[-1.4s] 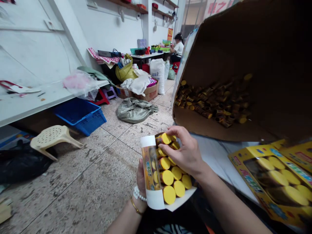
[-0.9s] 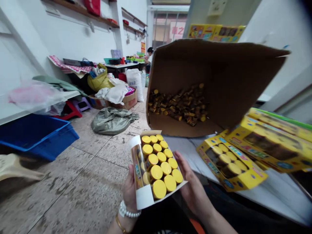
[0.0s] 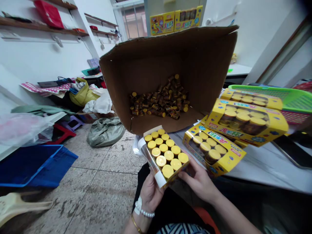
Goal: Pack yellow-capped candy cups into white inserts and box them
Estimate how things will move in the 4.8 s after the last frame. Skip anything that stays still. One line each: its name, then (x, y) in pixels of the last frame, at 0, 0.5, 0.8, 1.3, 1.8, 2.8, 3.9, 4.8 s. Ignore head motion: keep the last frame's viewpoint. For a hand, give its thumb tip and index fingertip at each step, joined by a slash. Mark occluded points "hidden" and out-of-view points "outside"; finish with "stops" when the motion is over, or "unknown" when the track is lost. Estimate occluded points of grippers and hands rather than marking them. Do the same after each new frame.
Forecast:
yellow windowed candy box: (163, 156) (165, 149) (162, 152) (161, 152) (162, 148) (162, 150) (160, 144) (160, 141)
yellow-capped candy cup: (148, 138) (146, 146) (145, 144) (144, 146) hidden hidden hidden hidden
left hand: (159, 168)/(160, 158) (171, 163)/(178, 171) (142, 173)/(141, 181) (141, 130)/(145, 126) (151, 134)/(150, 127) (151, 139)/(158, 132) (151, 118)/(167, 127) (150, 137)/(138, 122)
right hand: (178, 173)/(179, 149) (184, 147)/(185, 134) (184, 146)/(182, 136) (182, 143)/(180, 134) (176, 142)/(181, 134) (177, 143)/(182, 131) (179, 152)/(176, 146) (171, 151)/(173, 134)

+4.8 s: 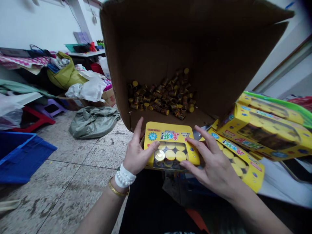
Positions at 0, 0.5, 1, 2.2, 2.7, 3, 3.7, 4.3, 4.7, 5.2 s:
yellow windowed candy box: (171, 147) (173, 150) (171, 150) (173, 151) (173, 152) (172, 152) (172, 153) (171, 153) (172, 161) (173, 158)
left hand: (159, 141)/(143, 119) (147, 158)/(146, 145) (151, 145)/(146, 146) (168, 142)/(163, 133) (162, 134)/(162, 133) (158, 132)/(159, 130) (165, 133)/(165, 133) (163, 131)/(158, 133) (164, 143)/(162, 139) (164, 134)/(160, 137)
right hand: (185, 160)/(187, 139) (184, 155)/(189, 129) (181, 151)/(186, 133) (184, 143)/(187, 133) (188, 135)/(184, 136) (189, 135)/(185, 136) (182, 133)/(180, 133) (180, 134)/(177, 134) (178, 147)/(175, 142) (177, 140)/(176, 142)

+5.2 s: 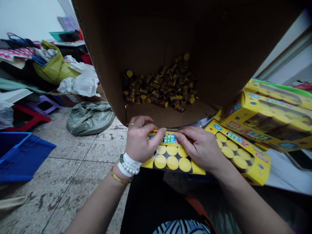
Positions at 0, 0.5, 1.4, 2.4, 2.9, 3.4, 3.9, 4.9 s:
yellow windowed candy box: (173, 154) (172, 151) (171, 152) (171, 157) (169, 161) (171, 163) (171, 161) (171, 155)
left hand: (163, 129)/(159, 131) (161, 128)/(160, 128) (157, 125)/(153, 129) (153, 134)/(154, 132) (153, 140)/(149, 140) (152, 145)/(150, 143) (158, 139)/(156, 129) (153, 132)/(150, 129)
right hand: (177, 135)/(176, 136) (174, 132)/(175, 133) (177, 129)/(178, 128) (178, 135)/(177, 126) (175, 142)/(172, 136) (165, 144)/(155, 138) (169, 140)/(168, 136) (170, 134)/(173, 137)

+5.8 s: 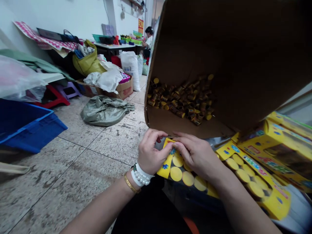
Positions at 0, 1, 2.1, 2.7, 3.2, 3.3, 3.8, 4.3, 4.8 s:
yellow windowed candy box: (188, 170) (187, 170) (181, 158) (170, 151) outside outside (310, 183) (311, 205) (311, 205)
yellow windowed candy box: (253, 179) (253, 179) (253, 179) (253, 179) (253, 179) (253, 179) (252, 170) (256, 178) outside
left hand: (171, 143)/(168, 139) (169, 141)/(168, 140) (181, 134)/(172, 134) (174, 133)/(173, 130) unknown
right hand: (175, 143)/(171, 142) (177, 142)/(178, 139) (189, 130)/(188, 132) (195, 191)/(192, 147) unknown

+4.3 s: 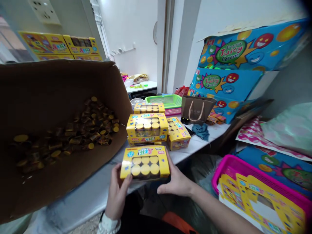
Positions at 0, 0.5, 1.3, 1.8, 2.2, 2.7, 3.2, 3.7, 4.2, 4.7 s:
yellow windowed candy box: (145, 164) (201, 140) (179, 122) stops
yellow and white folding box blank: hidden hidden (261, 203) (257, 218) outside outside outside outside outside outside
left hand: (131, 175)/(124, 167) (201, 202)/(179, 155) outside/(180, 223) outside/(168, 224) outside unknown
right hand: (160, 193)/(167, 147) (216, 142)/(211, 117) (244, 211)/(233, 183) (234, 197)/(250, 204) unknown

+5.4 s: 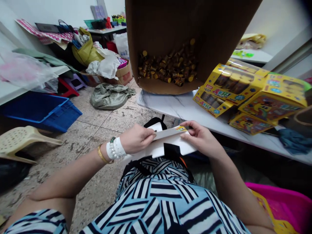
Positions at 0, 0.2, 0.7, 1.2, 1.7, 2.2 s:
yellow and white folding box blank: (161, 140) (159, 130) (160, 127) (155, 131) (148, 140) (155, 143)
left hand: (154, 136)/(150, 144) (155, 126)/(148, 132) (149, 106)/(147, 112) (144, 110)/(144, 114) (132, 125)/(132, 128) (142, 158)/(147, 145)
right hand: (180, 135)/(180, 127) (187, 137)/(183, 128) (174, 146)/(178, 154) (170, 134)/(171, 130) (160, 141)/(165, 135) (171, 148)/(170, 142)

